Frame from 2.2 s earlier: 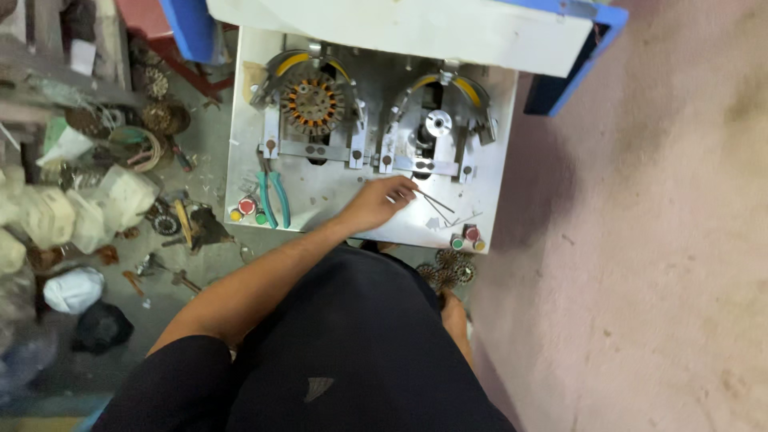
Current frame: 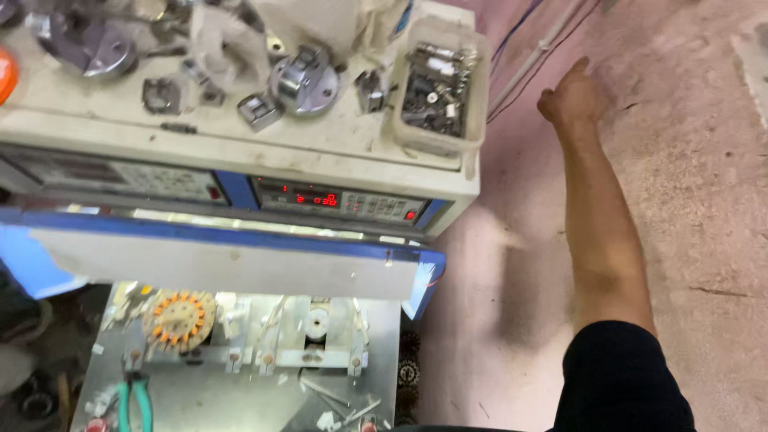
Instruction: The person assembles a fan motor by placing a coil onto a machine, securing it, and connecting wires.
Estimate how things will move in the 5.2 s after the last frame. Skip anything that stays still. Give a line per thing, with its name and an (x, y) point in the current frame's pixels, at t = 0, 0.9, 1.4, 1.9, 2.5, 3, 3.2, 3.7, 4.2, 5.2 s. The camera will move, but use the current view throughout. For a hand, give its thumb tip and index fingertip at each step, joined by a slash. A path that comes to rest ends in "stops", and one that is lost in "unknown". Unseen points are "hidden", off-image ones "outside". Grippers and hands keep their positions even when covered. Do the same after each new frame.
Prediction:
teal-handled pliers: (134, 396) (134, 396) (134, 396) (129, 418) (144, 413) (163, 398) (136, 409) outside outside outside
small shiny metal part: hidden hidden (169, 394) (146, 386) outside outside outside outside outside outside
left hand: (217, 404)/(183, 405) outside (195, 399)/(158, 392) (151, 386)/(150, 379) outside outside outside outside outside outside
right hand: (546, 97)/(589, 64) (408, 308)/(412, 304) (330, 374)/(339, 369) (191, 414)/(208, 381) (211, 403)/(213, 367) (220, 385)/(222, 346) (208, 392)/(213, 360) (160, 391)/(167, 389) (39, 347)/(47, 347) outside

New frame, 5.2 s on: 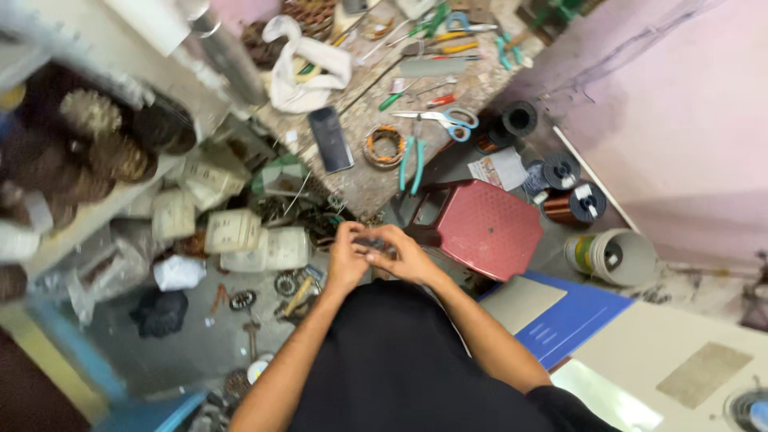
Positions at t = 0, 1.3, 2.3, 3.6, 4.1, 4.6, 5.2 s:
small shiny metal part: (367, 244) hidden (302, 298) hidden hidden hidden hidden
left hand: (375, 252)/(360, 226) (360, 211)/(365, 195) (318, 297)/(327, 282) (648, 384)/(633, 353) outside/(704, 422) outside outside
right hand: (372, 257)/(371, 232) outside outside outside outside outside outside

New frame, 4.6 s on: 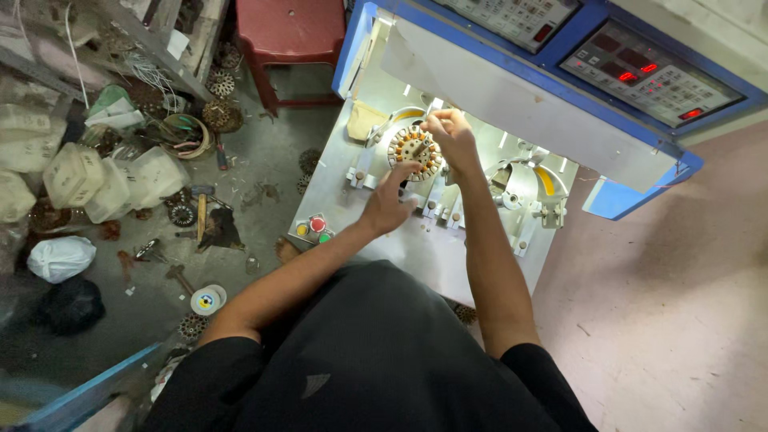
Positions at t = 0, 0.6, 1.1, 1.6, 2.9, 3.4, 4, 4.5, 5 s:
small silver hex key: hidden hidden hidden hidden hidden (474, 265) (412, 228) (401, 208) (403, 208)
left hand: (412, 199)/(416, 165) (408, 217)/(436, 188) (401, 266)/(408, 257) (406, 265)/(404, 261) (343, 214)/(353, 207) (358, 227)/(366, 222) (415, 216)/(420, 222) (392, 189)/(394, 185) (393, 191)/(396, 182)
right hand: (429, 118)/(430, 117) (433, 226)/(440, 213) (447, 267)/(436, 258) (423, 276)/(423, 272) (461, 255)/(471, 246) (471, 269)/(476, 271) (413, 234)/(413, 235) (402, 222)/(401, 220) (406, 219)/(396, 224)

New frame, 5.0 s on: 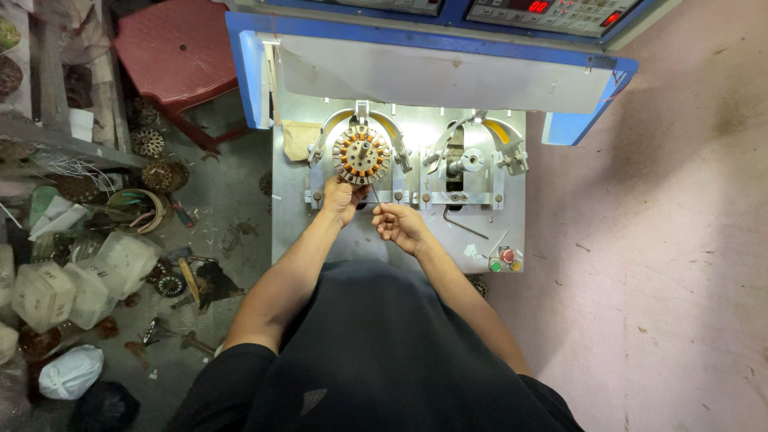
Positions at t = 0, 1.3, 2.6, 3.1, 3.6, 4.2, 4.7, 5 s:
small silver hex key: (376, 197) (369, 203) (450, 217) stops
left hand: (361, 181)/(360, 171) (361, 195)/(364, 177) (263, 312)/(267, 315) (259, 411)/(270, 412) (277, 430)/(285, 423) outside/(296, 419) (277, 362)/(287, 348) (290, 305)/(292, 287)
right hand: (384, 204)/(377, 213) (364, 208)/(368, 223) (423, 314)/(416, 315) (456, 401)/(442, 387) (469, 414)/(449, 391) (466, 377)/(446, 355) (455, 296)/(451, 292) (413, 191)/(422, 168)

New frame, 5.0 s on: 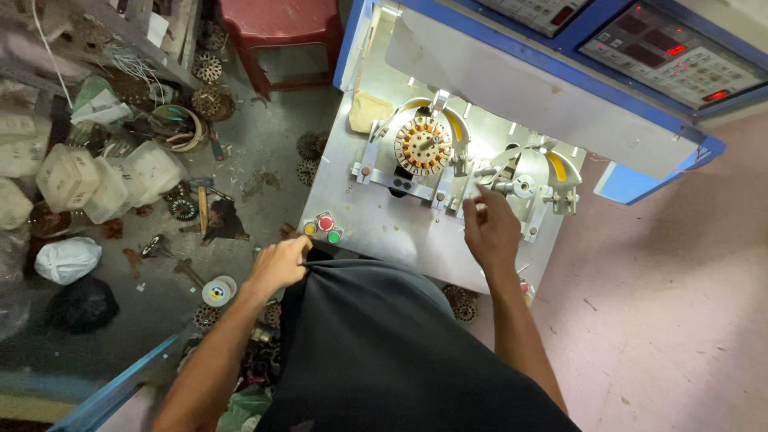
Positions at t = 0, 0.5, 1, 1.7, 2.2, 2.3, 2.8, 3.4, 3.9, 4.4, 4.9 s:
copper-wound stator with shaft: (422, 145) (405, 153) (404, 161) (461, 263) (525, 248) (528, 247) (524, 243) (465, 231) stops
unwound slotted stator with shaft: hidden hidden hidden hidden hidden hidden (309, 196) (309, 196) (309, 196) (323, 196) (260, 217)
left hand: (297, 266)/(304, 250) (368, 235)/(379, 228) (361, 202)/(373, 182) (363, 223)/(371, 209) (378, 252)/(383, 238) (370, 253)/(373, 240) (313, 278)/(315, 264) (249, 274)/(249, 263) (277, 283)/(266, 268) (278, 262)/(270, 252) (282, 283)/(273, 279)
right hand: (461, 202)/(477, 184) (406, 143)/(417, 153) (410, 153)/(418, 164) (477, 255)/(478, 262) (545, 251)/(544, 259) (546, 253)/(544, 260) (532, 249)/(541, 255) (265, 232)/(268, 219) (296, 219)/(303, 217) (324, 194)/(333, 198) (266, 219)/(270, 222)

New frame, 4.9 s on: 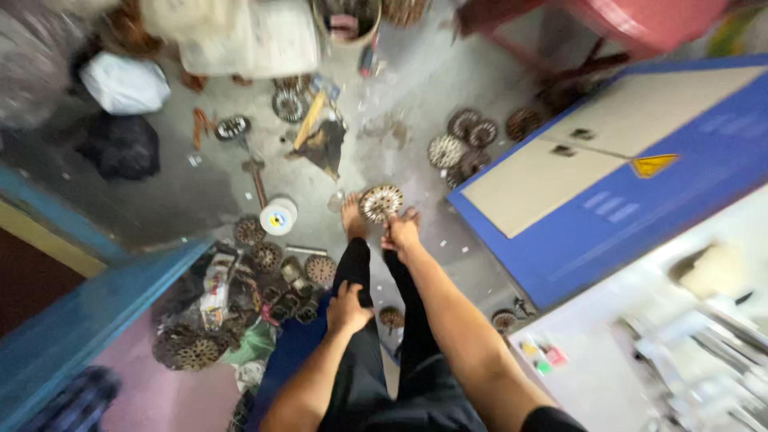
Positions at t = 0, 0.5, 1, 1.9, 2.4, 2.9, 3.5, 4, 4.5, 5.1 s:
unwound slotted stator with shaft: (382, 202) (516, 330) (665, 397) (722, 342) (720, 334) (726, 328) (723, 336) (713, 321) (699, 308) (702, 300)
small silver hex key: outside outside outside outside outside outside outside outside outside (627, 399)
left hand: (372, 309)/(359, 290) (470, 362)/(482, 312) outside/(681, 406) (724, 345)/(699, 316) (723, 335)/(694, 306) (724, 327)/(696, 301) (734, 341)/(710, 313) (710, 314)/(681, 296) (711, 312)/(680, 290) (650, 302)/(628, 296)
right hand: (391, 212)/(391, 217) (543, 423)/(510, 423) outside/(715, 429) (750, 386)/(743, 361) (747, 374)/(730, 351) (755, 368)/(734, 343) (734, 359)/(728, 337) (738, 354)/(727, 333) (701, 388)/(679, 369) (623, 413)/(628, 418)

